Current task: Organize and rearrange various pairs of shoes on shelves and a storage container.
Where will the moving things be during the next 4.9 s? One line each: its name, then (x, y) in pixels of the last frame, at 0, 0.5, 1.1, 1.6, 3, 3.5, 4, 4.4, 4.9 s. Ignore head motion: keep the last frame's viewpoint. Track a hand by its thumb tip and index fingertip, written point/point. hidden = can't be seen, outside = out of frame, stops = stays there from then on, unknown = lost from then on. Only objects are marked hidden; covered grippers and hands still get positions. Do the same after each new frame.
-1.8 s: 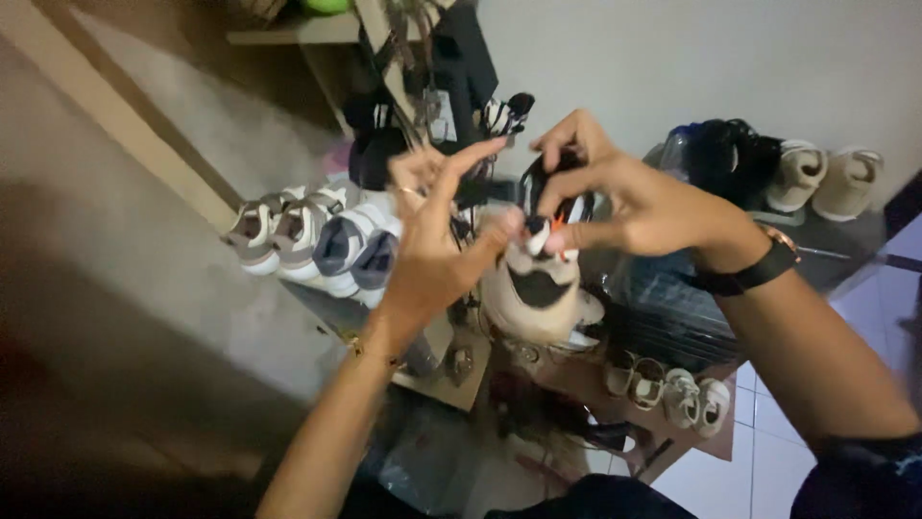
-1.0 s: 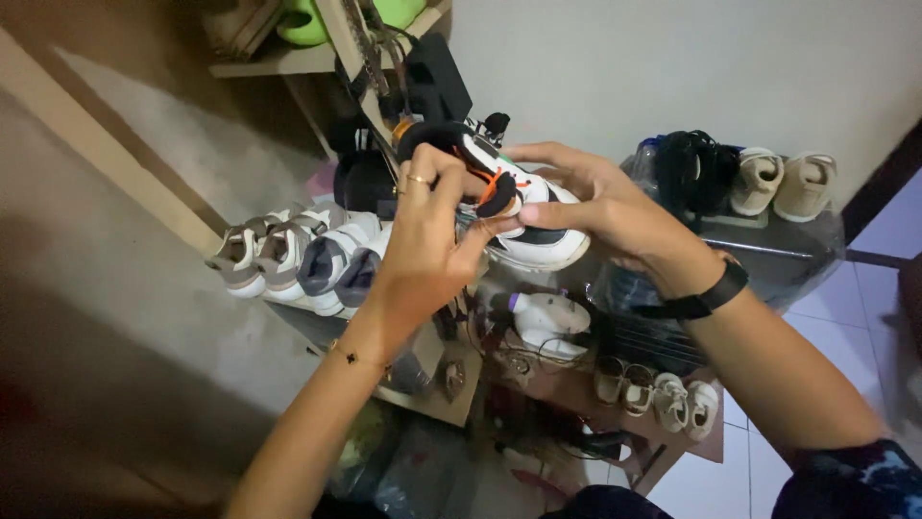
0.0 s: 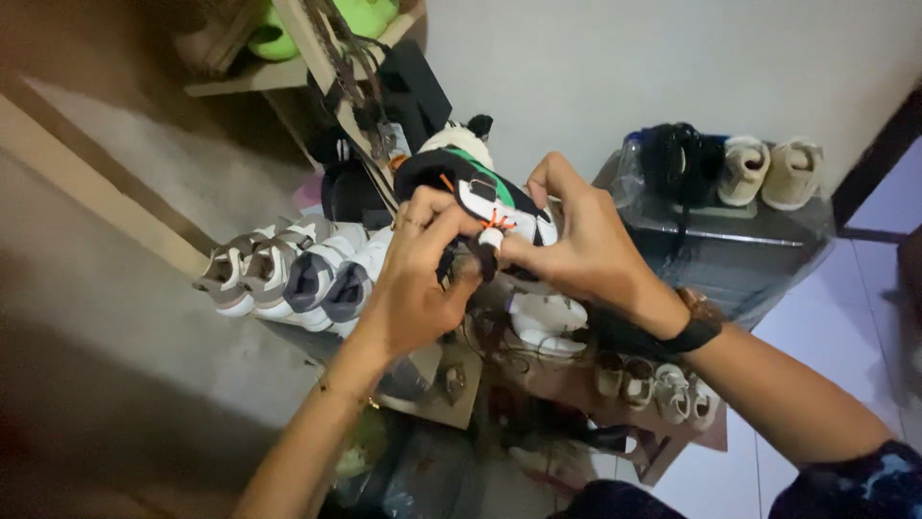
white, black and green sneaker with orange laces: (478, 202) (485, 225) (488, 208) (494, 238) (500, 207) (492, 200) (489, 208) (494, 206) (500, 216)
left hand: (488, 258)/(473, 231) (474, 261)/(478, 231) (513, 273)/(513, 239) (521, 290)/(499, 251) (512, 235)/(495, 210) (509, 222)/(484, 204) (513, 223)/(494, 211) (523, 243)/(481, 208) (498, 243)/(482, 221)
right hand: (505, 240)/(540, 202) (500, 251)/(487, 191) (519, 242)/(553, 230) (542, 265)/(567, 247) (518, 229)/(541, 197) (519, 224)/(523, 180) (507, 225)/(538, 201) (535, 227)/(526, 171) (524, 246)/(539, 212)

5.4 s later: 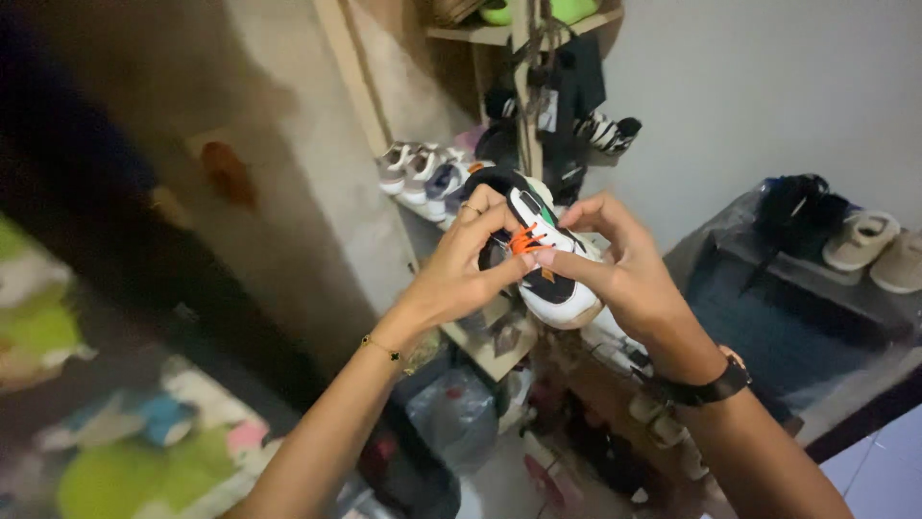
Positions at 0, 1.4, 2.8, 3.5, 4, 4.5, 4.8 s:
white, black and green sneaker with orange laces: (533, 248) outside hidden hidden hidden hidden hidden
left hand: (533, 257)/(519, 243) outside unknown
right hand: (546, 255)/(560, 222) outside unknown

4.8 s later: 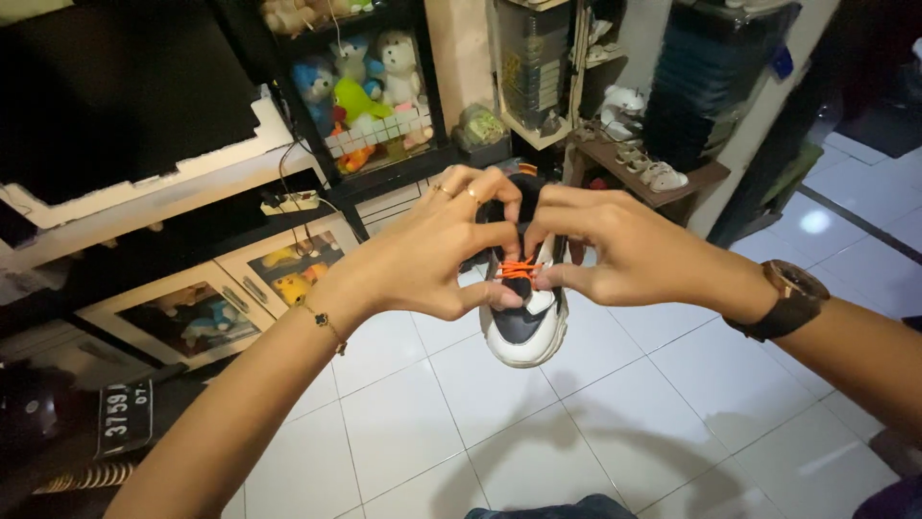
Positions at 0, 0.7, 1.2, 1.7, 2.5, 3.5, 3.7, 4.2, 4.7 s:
white, black and green sneaker with orange laces: (521, 274) (504, 274) (533, 179) (479, 221) (450, 261) (513, 300) (523, 309) (508, 312) (504, 315)
left hand: (513, 319)/(499, 269) (502, 280)/(501, 243) (438, 214)/(421, 172) (439, 213)/(445, 198) (426, 269)/(433, 193) (497, 266)/(521, 262) (513, 282)/(531, 274) (512, 302)/(519, 284) (512, 300)/(509, 283)
right hand: (539, 292)/(533, 261) (531, 292)/(537, 256) (537, 217)/(559, 205) (516, 238)/(530, 217) (522, 275)/(513, 279) (575, 206)/(573, 169) (558, 231)/(547, 192) (540, 278)/(536, 275) (533, 277)/(530, 273)

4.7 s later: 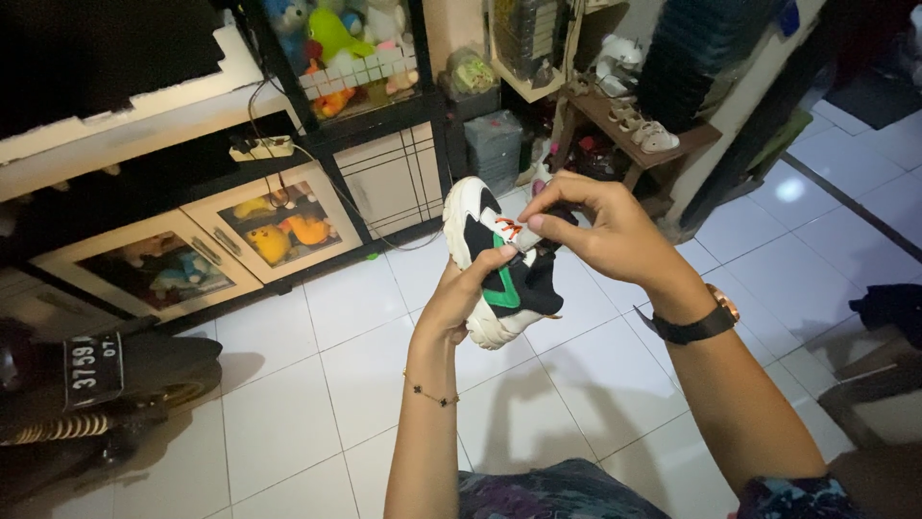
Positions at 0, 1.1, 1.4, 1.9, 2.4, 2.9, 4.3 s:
white, black and green sneaker with orange laces: (497, 265) (489, 271) (488, 271) (474, 260) (473, 248) (466, 252) (513, 290)
left hand: (506, 249)/(502, 228) (496, 245)/(496, 227) (494, 247)/(498, 231) (470, 227)/(456, 214) (469, 227)/(423, 221) (455, 259)/(432, 194) (490, 285)/(501, 225)
right hand: (532, 224)/(528, 220) (497, 294)/(491, 245) (505, 288)/(498, 242) (503, 256)/(500, 246) (527, 292)/(528, 294) (543, 332)/(560, 326) (561, 275)/(559, 279)

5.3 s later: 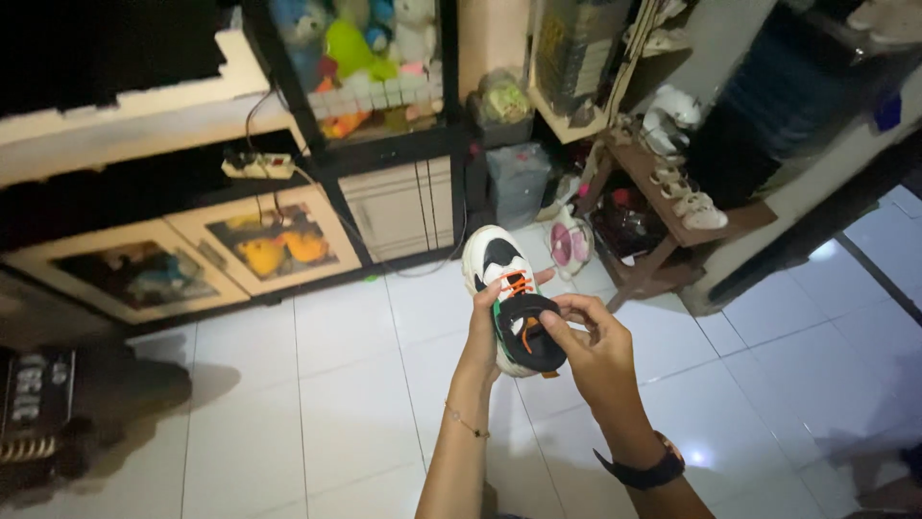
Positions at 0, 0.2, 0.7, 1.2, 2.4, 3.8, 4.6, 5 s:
white, black and green sneaker with orange laces: (511, 300) (510, 263) (543, 158) (581, 28) outside outside hidden hidden
left hand: (492, 281)/(536, 270) (493, 242)/(540, 244) (538, 162)/(549, 145) outside/(595, 4) outside outside outside outside
right hand: (548, 320)/(553, 302) (538, 282)/(544, 260) (565, 184)/(581, 150) (585, 95)/(613, 17) outside outside outside outside

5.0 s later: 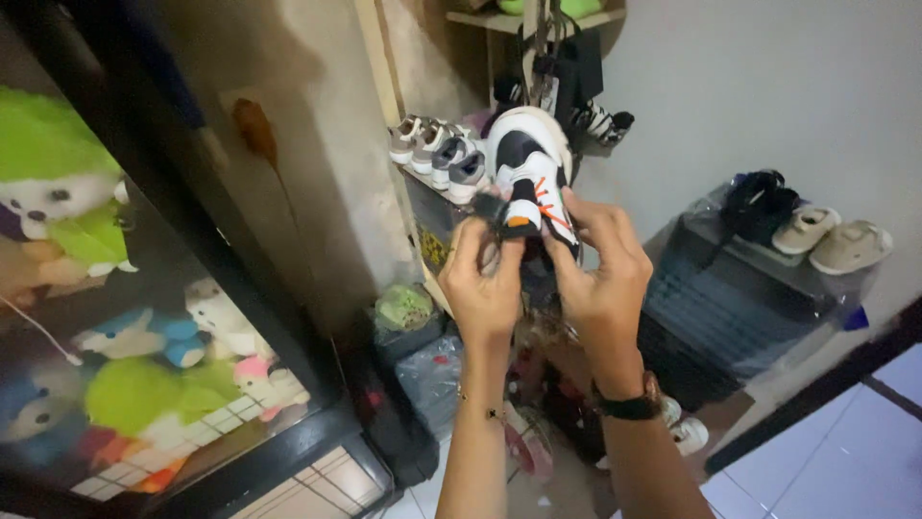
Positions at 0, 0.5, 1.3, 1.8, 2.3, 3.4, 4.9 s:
white, black and green sneaker with orange laces: (530, 187) (523, 249) (573, 212) (535, 177) (529, 177) (578, 108) (643, 63)
left hand: (520, 231)/(492, 201) (479, 216)/(463, 220) (570, 241)/(575, 239) (520, 218)/(520, 194) (538, 201)/(523, 196) (598, 112)/(585, 126) (663, 90)/(660, 87)
right hand: (550, 232)/(567, 190) (554, 253)/(558, 236) (566, 266)/(580, 261) (529, 222)/(550, 168) (561, 194)/(571, 175) (616, 163)/(627, 134) (681, 93)/(703, 70)

